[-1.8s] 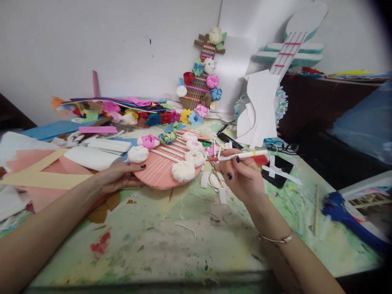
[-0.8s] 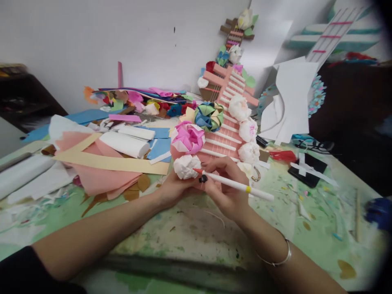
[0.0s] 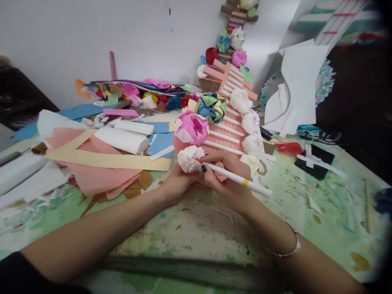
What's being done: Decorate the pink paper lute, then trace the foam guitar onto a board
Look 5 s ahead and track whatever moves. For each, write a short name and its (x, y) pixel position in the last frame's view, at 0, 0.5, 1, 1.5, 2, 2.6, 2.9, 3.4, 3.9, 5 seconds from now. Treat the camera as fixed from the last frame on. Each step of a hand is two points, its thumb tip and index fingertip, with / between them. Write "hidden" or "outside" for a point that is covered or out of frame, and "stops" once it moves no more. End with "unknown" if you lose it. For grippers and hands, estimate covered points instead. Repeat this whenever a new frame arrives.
pink paper lute with flowers: (219, 131) (219, 130) (219, 131) (226, 130) (229, 126) (218, 126) stops
white marker with red tip: (235, 177) (238, 177) (238, 179) (234, 182) (235, 193) (236, 185) (225, 184) (225, 181) (230, 178) (227, 175)
left hand: (208, 175)/(206, 165) (208, 175)/(206, 166) (208, 174)/(206, 167) (206, 177)/(202, 167) (206, 177)/(200, 168) (204, 176)/(197, 168) (203, 177)/(198, 168) (204, 177)/(199, 167) (207, 176)/(200, 166) (206, 174)/(201, 164)
right hand: (209, 167)/(203, 165) (210, 168)/(207, 163) (210, 168)/(207, 165) (211, 169)/(209, 167) (216, 182)/(209, 169) (212, 176)/(206, 173) (205, 176)/(199, 170) (206, 173)/(201, 169) (209, 171)/(205, 165) (211, 168)/(205, 164)

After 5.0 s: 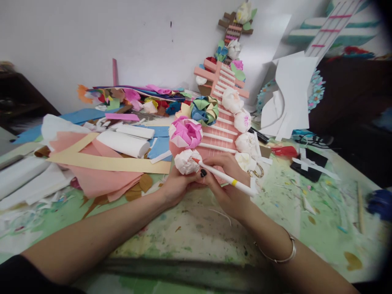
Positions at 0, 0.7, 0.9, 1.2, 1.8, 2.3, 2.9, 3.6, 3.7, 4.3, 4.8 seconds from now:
white marker with red tip: (224, 176) (231, 177) (227, 176) (230, 178) (228, 179) (228, 180) (240, 181) (233, 181) (233, 181) (228, 181) (230, 182)
right hand: (209, 171)/(204, 166) (212, 170)/(207, 166) (210, 170)/(206, 167) (211, 172)/(207, 169) (209, 174)/(206, 171) (209, 173)/(206, 171) (215, 173)/(213, 172) (211, 175)/(208, 174) (211, 174)/(209, 172) (208, 174)/(205, 173) (208, 174)/(205, 173)

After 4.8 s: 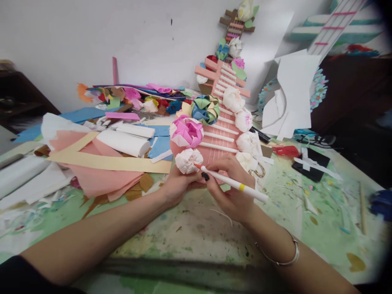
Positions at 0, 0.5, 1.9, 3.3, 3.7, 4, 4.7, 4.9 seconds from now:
white marker with red tip: (232, 182) (223, 183) (218, 181) (225, 173) (224, 174) (221, 178) (231, 171) (228, 170)
right hand: (209, 174)/(206, 172) (209, 177)/(200, 173) (205, 175)/(198, 170) (217, 173)/(216, 173) (216, 175)/(214, 174) (212, 178)/(211, 176) (219, 172)/(218, 170) (219, 171)/(218, 169)

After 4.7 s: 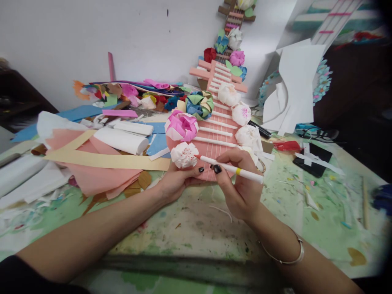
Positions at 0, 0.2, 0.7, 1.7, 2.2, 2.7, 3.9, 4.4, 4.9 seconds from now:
white marker with red tip: (230, 167) (227, 167) (228, 166) (234, 168) (233, 168) (223, 173) (222, 174) (222, 176) (219, 173)
right hand: (217, 168)/(217, 166) (218, 168)/(216, 165) (218, 166)/(217, 162) (223, 167)/(221, 166) (223, 169)/(221, 168) (213, 173)/(211, 173) (212, 175)/(210, 173) (212, 176)/(210, 174) (209, 173)/(208, 171)

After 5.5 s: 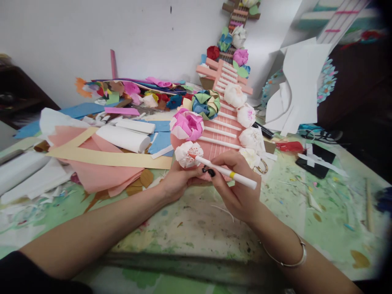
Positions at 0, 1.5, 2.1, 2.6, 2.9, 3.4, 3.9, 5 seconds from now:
white marker with red tip: (224, 171) (223, 172) (223, 174) (227, 171) (230, 170) (229, 169) (233, 168) (230, 163)
right hand: (215, 171)/(213, 168) (213, 173)/(211, 166) (212, 175)/(211, 169) (217, 170)/(216, 165) (218, 171)/(218, 164) (218, 170)/(217, 162) (220, 167)/(221, 161) (221, 164)/(220, 158)

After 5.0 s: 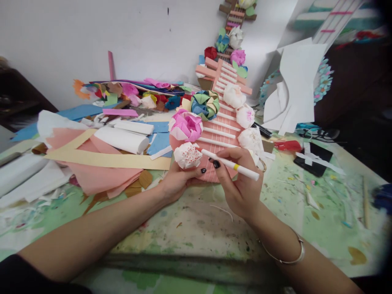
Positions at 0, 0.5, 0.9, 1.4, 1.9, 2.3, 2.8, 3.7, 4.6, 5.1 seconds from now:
white marker with red tip: (228, 163) (229, 162) (232, 163) (235, 164) (235, 164) (230, 163) (229, 164) (230, 166) (223, 166) (221, 168)
right hand: (219, 164)/(218, 158) (220, 163)/(220, 158) (221, 164)/(222, 158) (222, 164)/(223, 160) (225, 163)/(224, 161) (221, 164)/(220, 160) (219, 165)/(219, 161) (219, 167)/(218, 164) (215, 169)/(213, 165) (212, 170)/(210, 165)

